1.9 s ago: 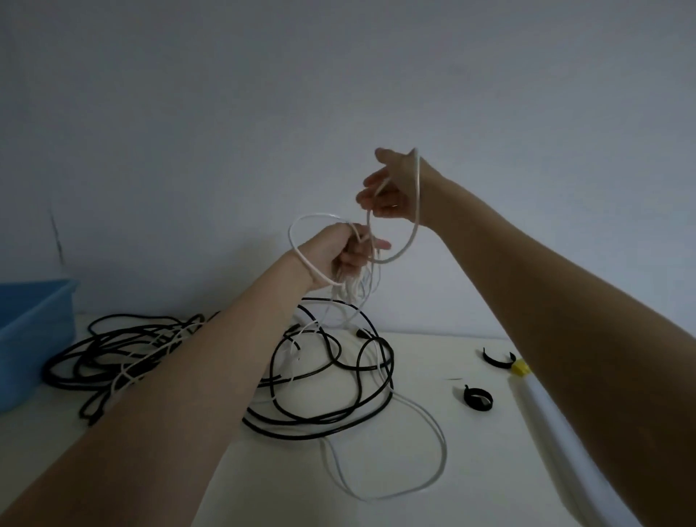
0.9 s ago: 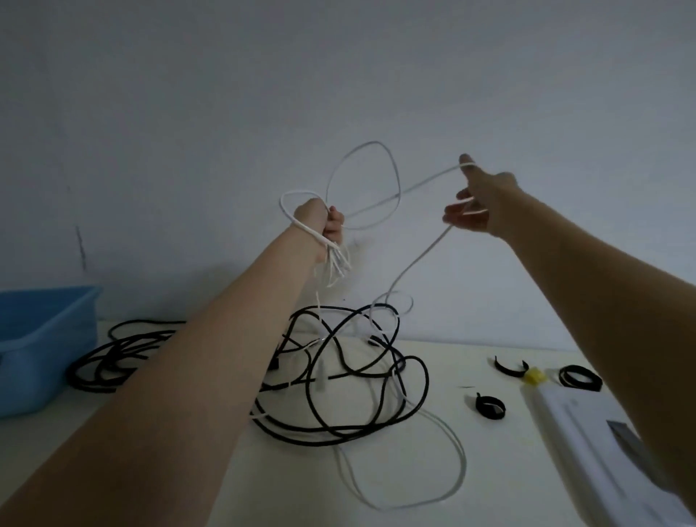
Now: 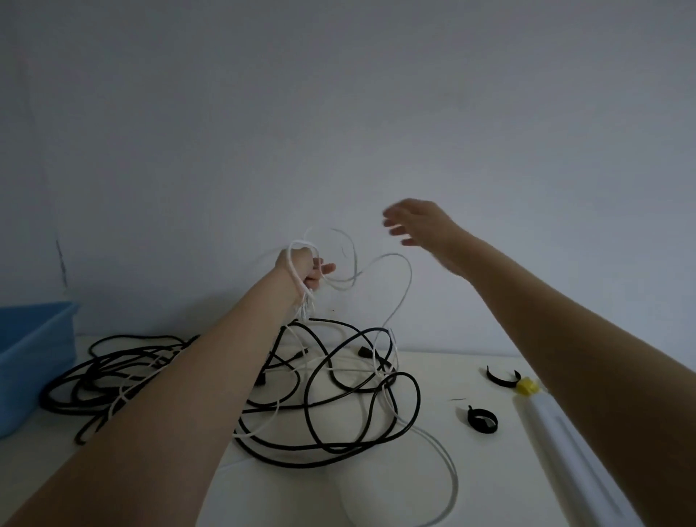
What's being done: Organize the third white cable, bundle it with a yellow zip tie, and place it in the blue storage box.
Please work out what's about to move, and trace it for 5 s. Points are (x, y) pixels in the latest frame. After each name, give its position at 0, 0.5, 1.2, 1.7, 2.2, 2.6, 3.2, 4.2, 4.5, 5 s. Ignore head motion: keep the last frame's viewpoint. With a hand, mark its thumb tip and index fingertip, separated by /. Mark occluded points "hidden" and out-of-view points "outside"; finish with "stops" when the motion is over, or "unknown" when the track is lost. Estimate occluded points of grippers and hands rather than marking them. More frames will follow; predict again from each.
white power cable: (307, 285) (288, 292) (303, 297) (307, 267) (320, 296) (340, 306) (304, 263) (302, 294) (311, 293) (276, 239)
left hand: (304, 266)/(320, 260) (284, 257)/(294, 261) (318, 253)/(320, 264) (290, 219)/(291, 224) (337, 248)/(331, 256) (356, 258)/(368, 284) (296, 220)/(292, 213) (316, 256)/(330, 269) (320, 243)/(343, 268) (265, 201)/(254, 193)
right hand: (388, 215)/(382, 218) (379, 251)/(377, 264) (413, 302)/(409, 305) (312, 291)/(322, 325) (370, 287)/(378, 283) (368, 257)/(371, 268) (339, 293)/(352, 326) (326, 247)/(319, 248) (331, 243)/(337, 247) (329, 292)/(340, 332)

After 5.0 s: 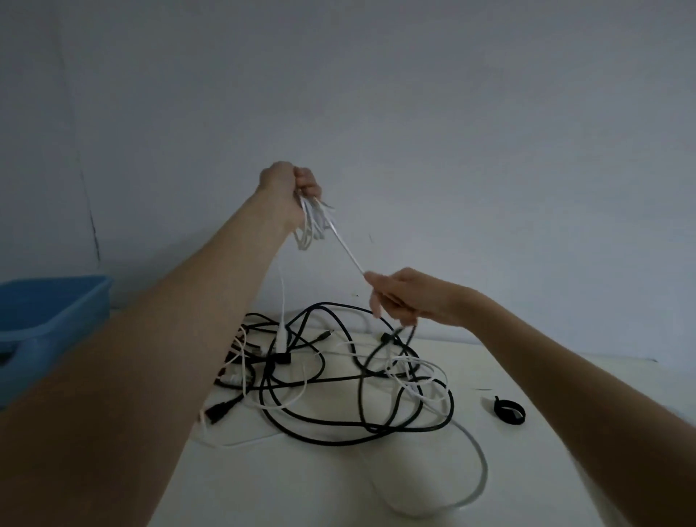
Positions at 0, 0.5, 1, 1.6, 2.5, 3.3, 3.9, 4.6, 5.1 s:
white power cable: (312, 221) (369, 274) (352, 287) (357, 268) (354, 264) (351, 226) (336, 217) (348, 266) (356, 263)
left hand: (300, 182)/(292, 172) (385, 229)/(381, 239) (372, 246)/(369, 255) (346, 240)/(366, 235) (377, 209)/(367, 222) (327, 175)/(332, 203) (320, 171)/(324, 188) (366, 224)/(379, 244) (342, 224)/(363, 233)
right hand: (363, 276)/(374, 316) (397, 283)/(414, 273) (358, 231)/(335, 253) (348, 236)/(341, 222) (355, 232)/(378, 250) (343, 249)/(338, 271) (382, 267)/(403, 276) (377, 238)/(374, 237) (362, 232)/(354, 220)

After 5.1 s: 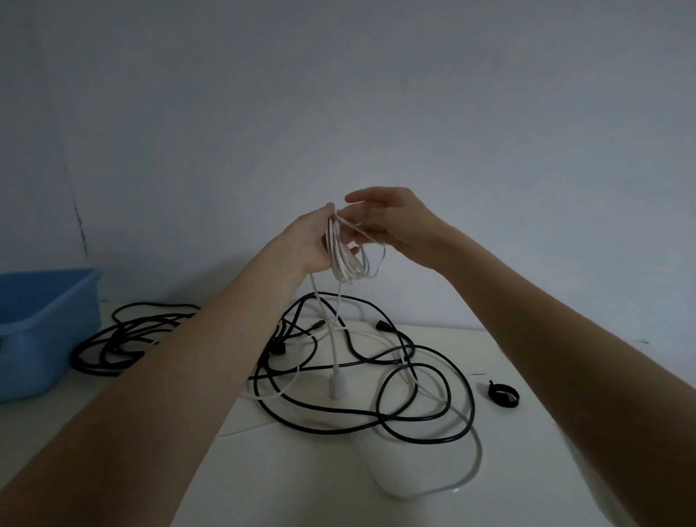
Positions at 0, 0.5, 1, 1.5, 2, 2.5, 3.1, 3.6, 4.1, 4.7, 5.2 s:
white power cable: (348, 250) (344, 237) (333, 242) (336, 224) (358, 279) (328, 240) (347, 251) (370, 254) (359, 240) (356, 273) (362, 252)
left hand: (334, 210)/(354, 219) (336, 191)/(355, 204) (326, 212)/(318, 202) (321, 183)/(335, 186) (379, 239)/(381, 256) (331, 196)/(332, 203) (347, 209)/(367, 223) (365, 222)/(380, 219) (365, 194)/(366, 200) (383, 219)/(373, 238) (383, 191)/(366, 221)
right hand: (353, 218)/(346, 205) (351, 235)/(339, 219) (414, 240)/(438, 252) (379, 256)/(378, 284) (407, 260)/(419, 257) (398, 253)/(420, 251) (379, 207)/(374, 207) (386, 248)/(363, 228) (361, 298)/(356, 294) (363, 252)/(352, 249) (370, 225)/(386, 231)

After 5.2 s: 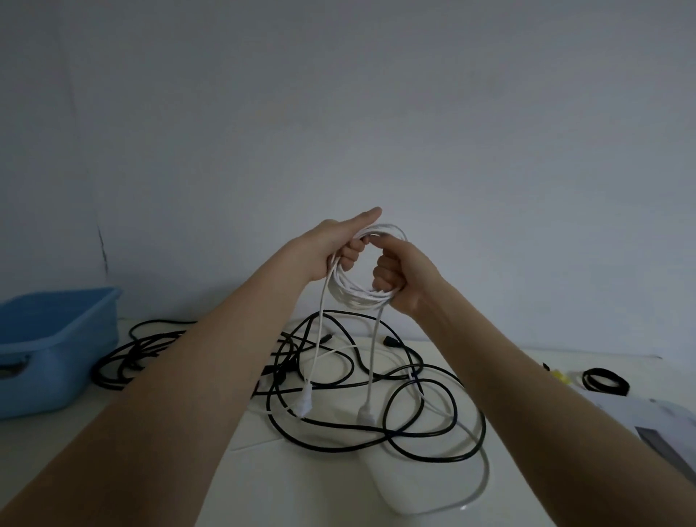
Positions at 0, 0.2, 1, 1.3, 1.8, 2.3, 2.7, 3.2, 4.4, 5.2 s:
white power cable: (364, 269) (383, 261) (372, 237) (357, 241) (360, 237) (354, 251) (377, 255) (377, 316) (337, 277) (335, 279)
left hand: (384, 212)/(368, 240) (380, 226)/(379, 249) (359, 225)/(344, 226) (344, 228)/(342, 231) (346, 219)/(340, 226) (337, 242)/(339, 249) (368, 241)/(361, 251) (391, 277)/(369, 302) (341, 234)/(321, 254) (341, 238)/(330, 254)
right hand: (372, 244)/(387, 250) (390, 241)/(414, 248) (359, 253)/(354, 259) (351, 258)/(344, 270) (337, 304)/(331, 300) (363, 259)/(364, 258) (381, 237)/(386, 246) (359, 303)/(374, 304) (411, 279)/(403, 275) (376, 333)/(391, 332)

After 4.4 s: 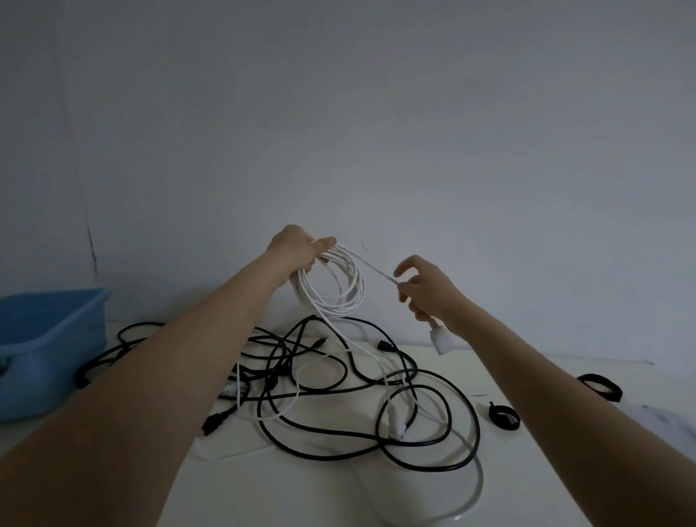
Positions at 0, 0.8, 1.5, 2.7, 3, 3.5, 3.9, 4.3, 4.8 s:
white power cable: (331, 280) (328, 283) (321, 270) (378, 296) (390, 308) (386, 269) (402, 288) (412, 299) (465, 350)
left hand: (335, 237)/(314, 257) (335, 241)/(324, 257) (317, 228)/(314, 250) (384, 266)/(368, 257) (395, 296)/(392, 264) (367, 250)/(360, 253) (395, 274)/(403, 265) (414, 267)/(415, 274) (487, 287)/(474, 319)
right hand: (406, 284)/(397, 279) (370, 338)/(385, 337) (383, 305)/(378, 318) (370, 265)/(376, 259) (376, 280)/(373, 276) (395, 262)/(407, 264) (396, 261)/(404, 257) (411, 276)/(418, 270) (458, 333)/(469, 320)

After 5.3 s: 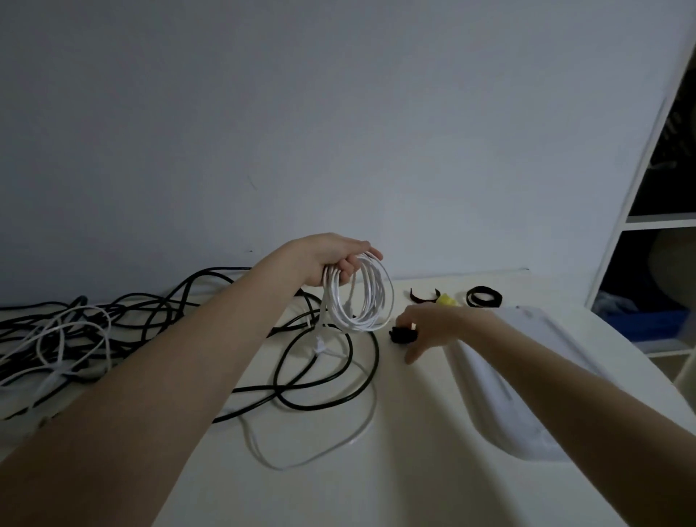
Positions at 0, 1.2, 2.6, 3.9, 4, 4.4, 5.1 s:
white power cable: (359, 293) (369, 296) (346, 286) (367, 288) (370, 286) (373, 289) (369, 281)
yellow cable tie: (447, 301) hidden (382, 231) (378, 245) (379, 246) (393, 243) (378, 249)
black coiled cable tie: (403, 335) (420, 326) stops
left hand: (370, 246)/(381, 261) (379, 258)/(391, 267) (352, 239)/(353, 252) (374, 269)/(370, 262) (374, 265)/(374, 261) (389, 250)/(379, 250) (380, 247)/(379, 246)
right hand: (405, 356)/(407, 344) (447, 305)/(442, 299) (386, 227)/(383, 228) (374, 246)/(373, 258) (376, 247)/(375, 256) (391, 256)/(383, 256) (378, 250)/(373, 249)

